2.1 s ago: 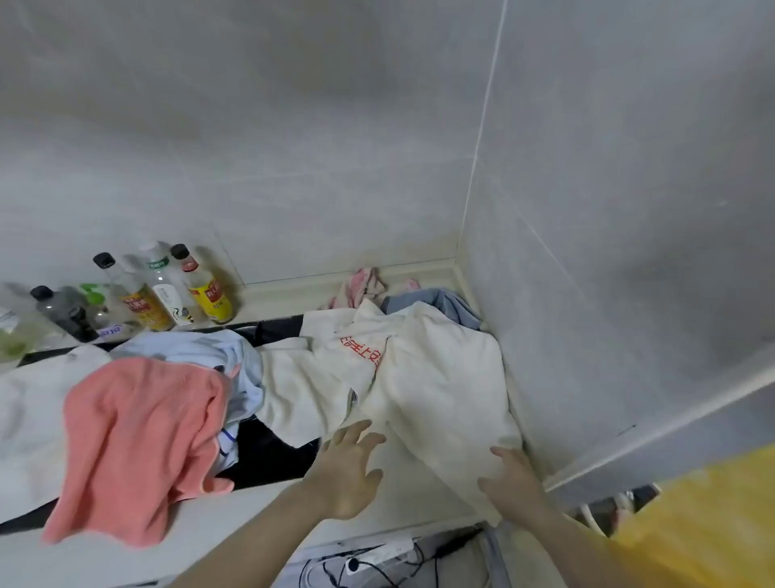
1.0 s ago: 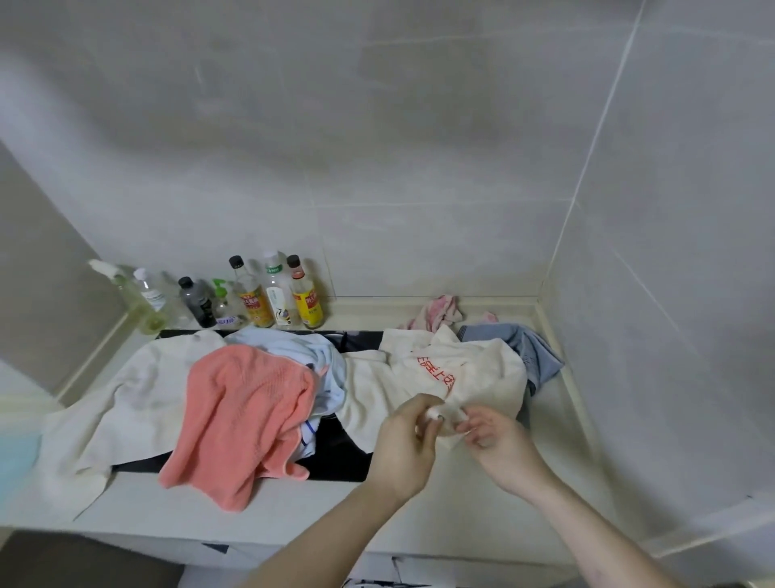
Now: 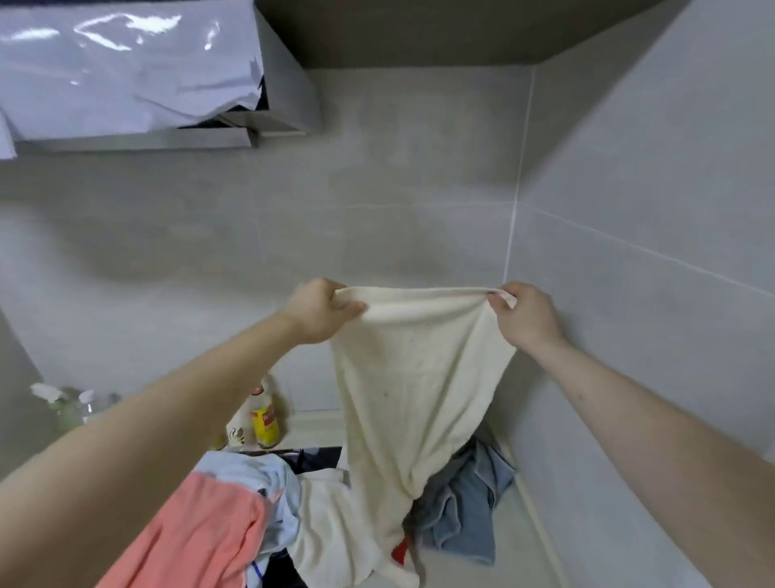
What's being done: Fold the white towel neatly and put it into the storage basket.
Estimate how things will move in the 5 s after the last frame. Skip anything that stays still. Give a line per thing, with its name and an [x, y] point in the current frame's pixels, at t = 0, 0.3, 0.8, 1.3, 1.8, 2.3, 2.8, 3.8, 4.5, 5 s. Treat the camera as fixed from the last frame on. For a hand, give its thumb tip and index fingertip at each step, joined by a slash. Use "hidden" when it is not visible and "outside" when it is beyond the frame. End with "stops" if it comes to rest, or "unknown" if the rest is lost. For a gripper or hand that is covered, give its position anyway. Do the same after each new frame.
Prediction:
white towel with red print: [412, 400] [388, 348] [431, 298] [426, 371] [406, 505] outside outside [412, 557] [413, 538] [412, 544]
left hand: [367, 302]/[347, 317] [340, 197]/[321, 224] [336, 137]/[315, 164] [344, 258]/[314, 285] [323, 451]/[288, 499] outside outside [340, 476]/[335, 492] [343, 468]/[343, 474] [362, 494]/[361, 464]
right hand: [492, 297]/[492, 303] [503, 203]/[498, 213] [525, 124]/[526, 130] [527, 253]/[523, 254] [513, 446]/[521, 464] outside outside [478, 480]/[477, 478] [475, 467]/[471, 466] [459, 483]/[457, 463]

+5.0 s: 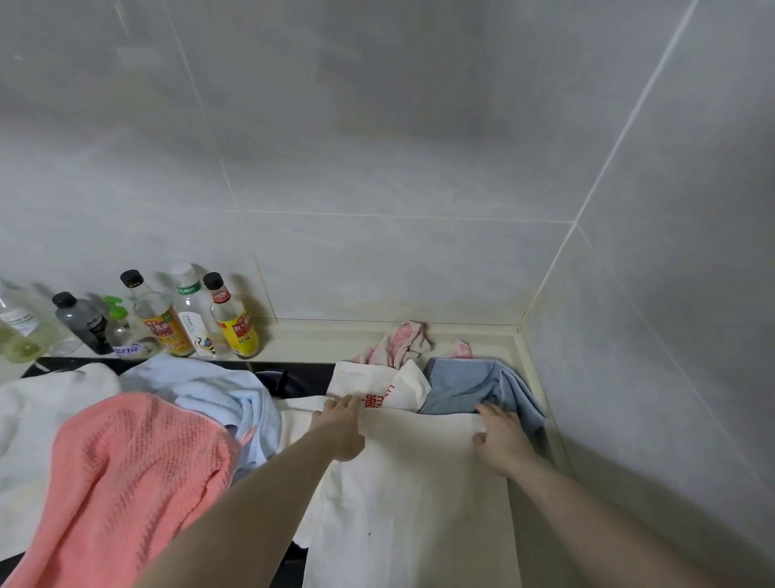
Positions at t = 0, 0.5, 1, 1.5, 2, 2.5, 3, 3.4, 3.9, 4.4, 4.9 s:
white towel with red print: [414, 497] [414, 495] [414, 503] [417, 542] outside outside outside outside outside outside outside
left hand: [357, 435]/[357, 396] [360, 428]/[360, 397] [354, 426]/[360, 423] [343, 458]/[343, 458] [318, 555]/[325, 555] outside outside outside outside outside/[384, 584] outside
right hand: [478, 433]/[477, 406] [487, 434]/[475, 414] [485, 444]/[485, 440] [490, 455]/[501, 461] [523, 551]/[515, 539] outside outside outside outside outside outside

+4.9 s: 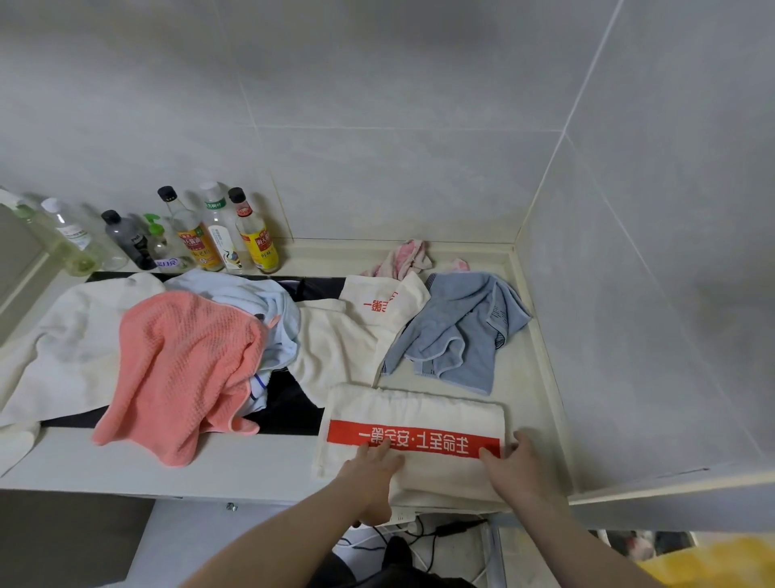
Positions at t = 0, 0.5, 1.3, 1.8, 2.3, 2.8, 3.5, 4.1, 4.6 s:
white towel with red print: [414, 443] [413, 441] [429, 443] [401, 440] [401, 441] [398, 445] [405, 451] [412, 457] [416, 442]
left hand: [371, 505]/[401, 455] [372, 499]/[402, 453] [381, 489]/[377, 438] [346, 478]/[366, 455] [359, 490]/[384, 462] [364, 467]/[378, 438] [384, 475]/[388, 431] [379, 500]/[396, 461] [392, 501]/[403, 464]
right hand: [480, 450]/[514, 435] [478, 443]/[484, 444] [475, 426]/[477, 407] [377, 444]/[375, 422] [415, 484]/[404, 459] [433, 447]/[435, 420] [419, 422]/[428, 416] [427, 428]/[434, 416] [440, 425]/[442, 418]

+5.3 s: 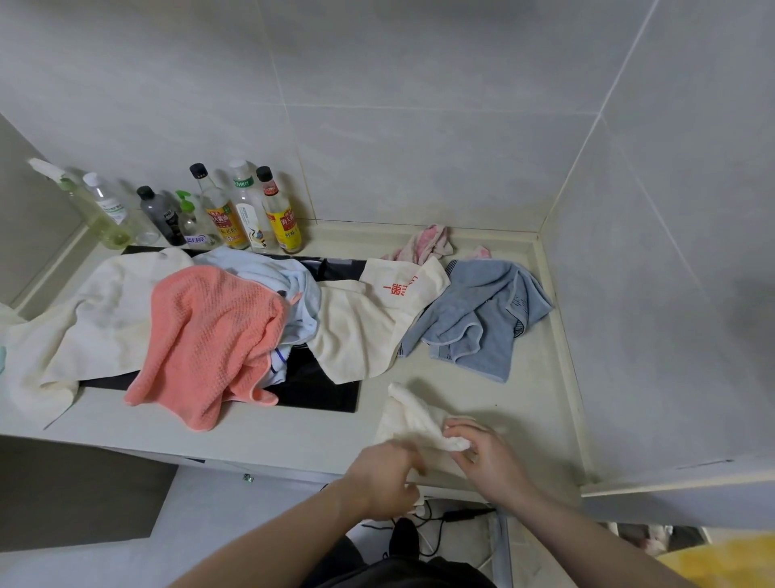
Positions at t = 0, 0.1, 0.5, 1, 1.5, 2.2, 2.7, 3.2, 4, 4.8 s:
white towel with red print: [419, 430] [429, 428] [438, 439] [430, 437] [429, 435] [426, 442] [344, 434] [105, 481] outside hidden
left hand: [411, 484]/[424, 464] [408, 455]/[427, 420] [387, 443]/[409, 418] [407, 447]/[404, 448] [403, 451]/[377, 434] [389, 442]/[384, 434] [308, 443]/[307, 439] [73, 505]/[67, 494] outside unknown
right hand: [454, 452]/[443, 439] [457, 455]/[443, 440] [458, 468]/[447, 456] [453, 454]/[454, 459] [451, 460]/[474, 436] [459, 466]/[465, 438] [395, 446]/[395, 420] [194, 455]/[179, 437] outside outside

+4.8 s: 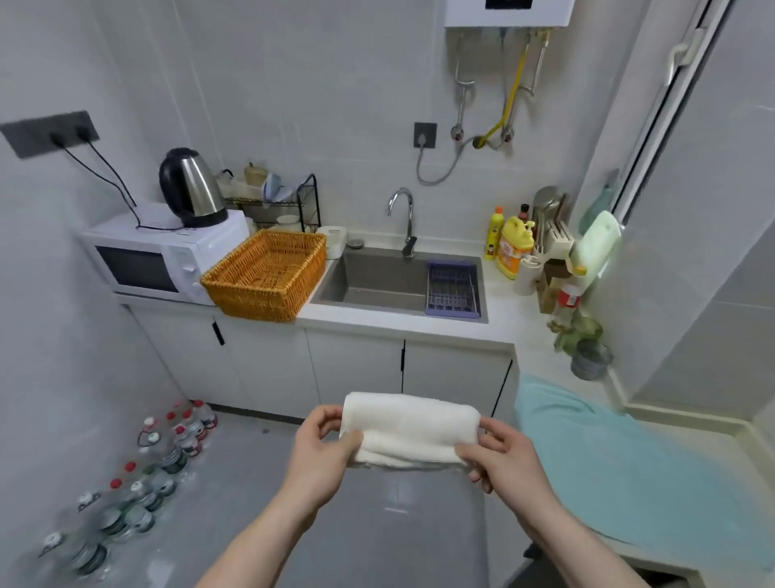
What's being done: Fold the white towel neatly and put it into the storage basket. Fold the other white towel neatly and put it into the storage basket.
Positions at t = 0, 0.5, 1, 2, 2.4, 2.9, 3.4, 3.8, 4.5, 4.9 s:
white towel with red print: [409, 430] [335, 338] [281, 272] [284, 267] [292, 271] [292, 269] [289, 263] [296, 262] [296, 262] hidden
left hand: [356, 435]/[354, 415] [292, 326]/[289, 316] [249, 255]/[244, 247] [255, 249]/[257, 251] [271, 251]/[269, 252] [272, 253]/[266, 246] [270, 251]/[277, 242] [272, 240]/[281, 230] [316, 262]/[330, 255] [356, 353]/[375, 353]
right hand: [460, 455]/[461, 422] [365, 327]/[370, 317] [305, 248]/[308, 249] [290, 245]/[301, 246] [295, 255]/[309, 253] [298, 254]/[310, 250] [290, 256]/[294, 244] [294, 237]/[298, 223] [319, 284]/[344, 273] [352, 436]/[395, 431]

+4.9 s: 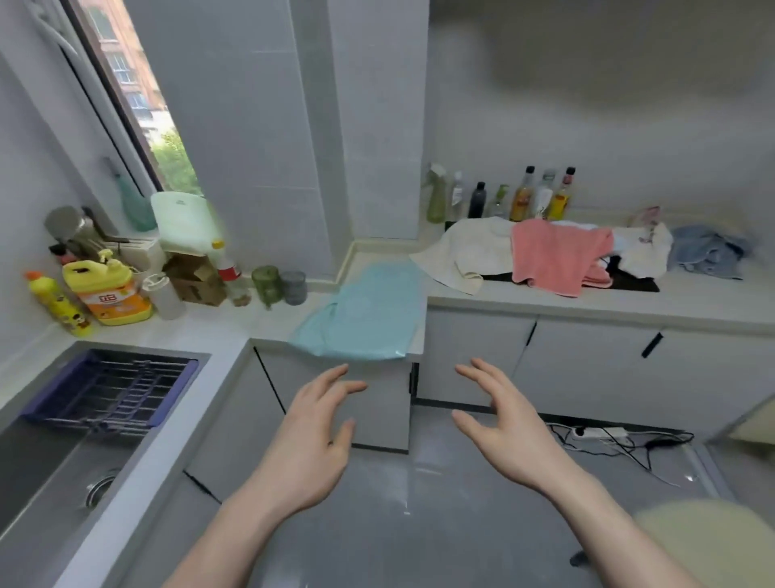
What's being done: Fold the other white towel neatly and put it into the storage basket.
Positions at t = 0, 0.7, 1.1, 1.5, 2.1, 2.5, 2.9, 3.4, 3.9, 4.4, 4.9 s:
white towel with red print: [642, 249] [642, 249] [642, 249] [642, 249] [642, 249] [642, 249] [642, 249] [646, 238] [658, 235] [655, 238] [710, 172]
left hand: [350, 419]/[367, 383] [530, 290]/[550, 269] [591, 260]/[611, 246] [632, 234]/[647, 221] [643, 239]/[651, 233] [649, 251]/[653, 248] [663, 269]/[658, 266] [670, 246]/[669, 244] [681, 230]/[681, 227] [649, 273]/[643, 264] [718, 152]/[721, 139]
right hand: [457, 413]/[455, 365] [621, 316]/[628, 288] [668, 294]/[679, 271] [697, 249]/[700, 232] [715, 225]/[720, 214] [723, 225]/[723, 214] [753, 235]/[745, 224] [763, 240]/[750, 230] [741, 220]/[738, 204] [773, 234]/[767, 219] [769, 210]/[759, 196]

